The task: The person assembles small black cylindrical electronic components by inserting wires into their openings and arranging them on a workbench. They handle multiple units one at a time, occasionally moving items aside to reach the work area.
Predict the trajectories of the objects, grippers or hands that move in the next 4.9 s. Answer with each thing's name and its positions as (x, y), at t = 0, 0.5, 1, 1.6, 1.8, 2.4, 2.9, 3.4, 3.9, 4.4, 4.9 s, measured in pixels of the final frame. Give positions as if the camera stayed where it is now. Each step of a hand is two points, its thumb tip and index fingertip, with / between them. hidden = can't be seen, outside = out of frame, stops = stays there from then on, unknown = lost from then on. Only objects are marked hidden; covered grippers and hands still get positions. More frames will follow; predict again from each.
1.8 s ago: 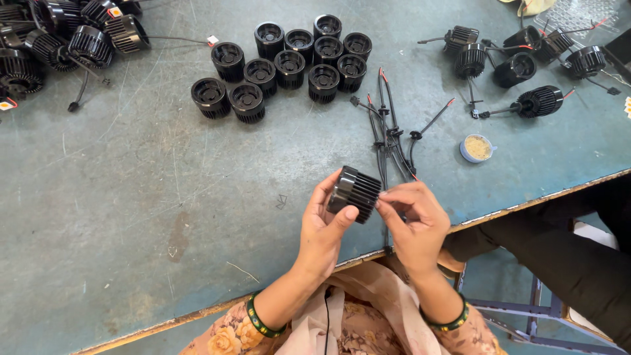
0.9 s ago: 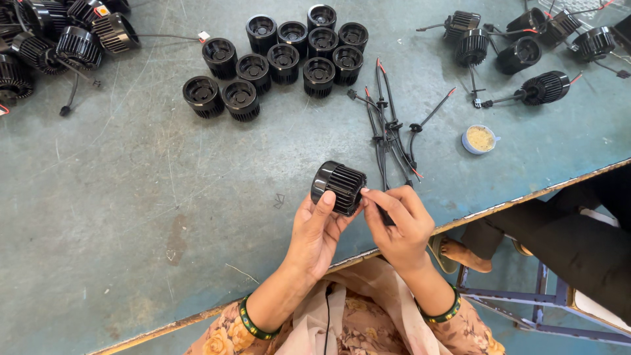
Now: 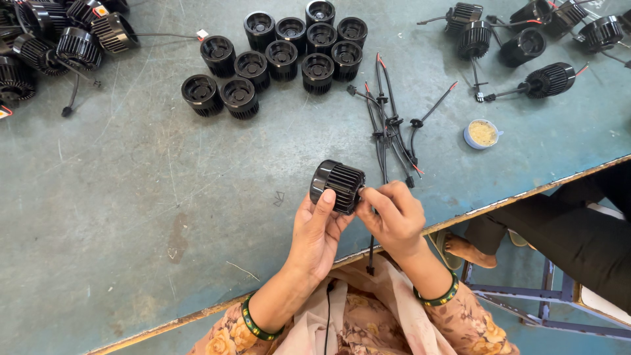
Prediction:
black finned cylindrical housing: (336, 186) (335, 185) (354, 206) (373, 215) (371, 210) (367, 203) (360, 200) (368, 213) (365, 215) (367, 221) (365, 216)
black cable with red tip and connector: (374, 227) (384, 211) (384, 248) (381, 260) hidden hidden hidden hidden hidden hidden (385, 264)
left hand: (328, 192)/(339, 182) (331, 194)/(332, 175) (377, 234)/(342, 174) (392, 243)/(359, 184) (389, 238)/(361, 180) (382, 228)/(356, 173) (379, 231)/(351, 172) (384, 246)/(359, 181) (382, 245)/(357, 184) (381, 252)/(362, 189) (379, 249)/(359, 184)
right hand: (363, 193)/(367, 188) (364, 196)/(369, 187) (381, 210)/(384, 199) (390, 214)/(401, 194) (383, 212)/(386, 201) (378, 223)/(376, 203) (380, 230)/(372, 204) (376, 216)/(381, 217) (375, 220)/(373, 199) (372, 223)/(369, 213) (373, 222)/(372, 204)

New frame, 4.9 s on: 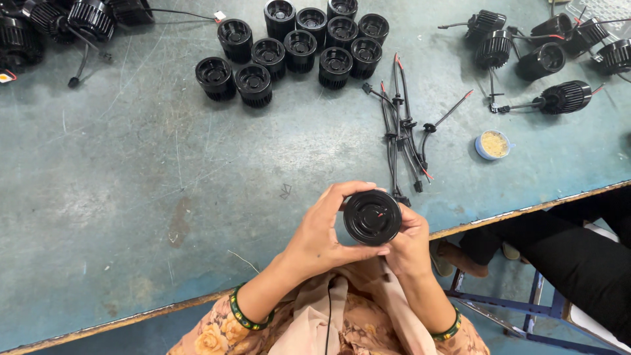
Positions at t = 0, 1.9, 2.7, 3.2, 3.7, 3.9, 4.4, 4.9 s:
black finned cylindrical housing: (372, 217) (361, 172) (342, 177) (349, 171) (348, 170) (354, 169) (368, 174) (364, 168)
black cable with red tip and connector: (384, 266) hidden (352, 247) (320, 219) (318, 221) (312, 227) (379, 166) (379, 153)
left hand: (383, 251)/(368, 184) (377, 193)/(355, 166) (365, 202)/(348, 153) (361, 185)/(344, 143) (359, 179)/(346, 140) (365, 184)/(353, 142) (384, 195)/(365, 146) (382, 190)/(366, 141)
right hand: (376, 223)/(376, 205) (376, 185)/(377, 184) (358, 201)/(351, 191) (370, 185)/(379, 169) (352, 165)/(353, 161) (358, 161)/(364, 159) (379, 165)/(387, 165) (390, 138)/(400, 137)

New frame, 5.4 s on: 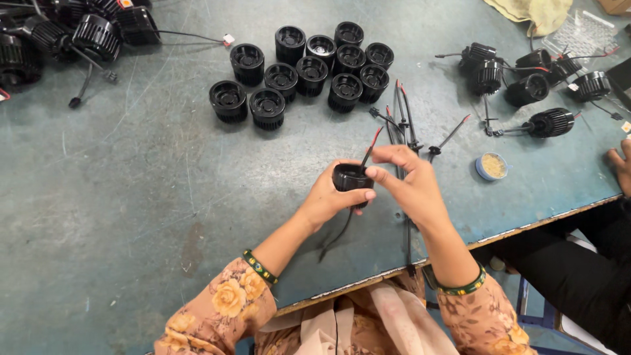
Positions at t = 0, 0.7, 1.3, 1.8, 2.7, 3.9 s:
black finned cylindrical housing: (352, 181) (378, 166) (372, 168) (374, 169) (396, 168) (365, 178)
black cable with red tip and connector: (352, 210) (357, 189) (350, 187) (351, 187) (369, 184) (393, 168)
left hand: (369, 195)/(361, 169) (356, 188)/(354, 166) (360, 191)/(353, 174) (364, 191)/(353, 180) (357, 187)/(352, 175) (349, 192)/(345, 185)
right hand: (369, 172)/(371, 154) (391, 163)/(381, 158) (385, 164)/(375, 156) (386, 162)/(378, 153) (410, 163)/(401, 151) (396, 167)/(387, 170)

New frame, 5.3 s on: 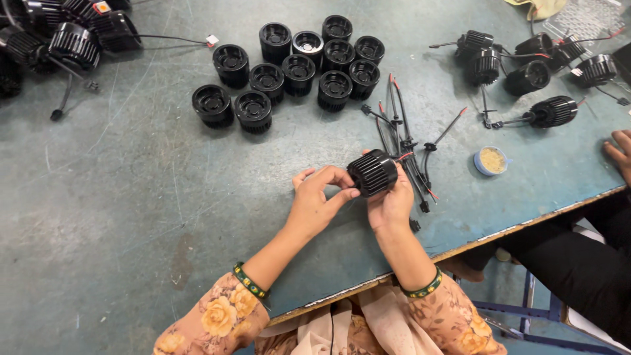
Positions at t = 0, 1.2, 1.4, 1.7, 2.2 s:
black finned cylindrical housing: (373, 173) (364, 202) (358, 203) (353, 202) (419, 124)
black cable with red tip and connector: (353, 185) (386, 185) (388, 182) (378, 181) (442, 103)
left hand: (357, 196)/(348, 188) (376, 229)/(368, 179) (372, 229)/(363, 180) (368, 234)/(355, 175) (344, 202)/(340, 171)
right hand: (390, 164)/(380, 154) (398, 173)/(396, 179) (405, 170)/(401, 174) (390, 166)/(391, 174) (468, 79)/(463, 88)

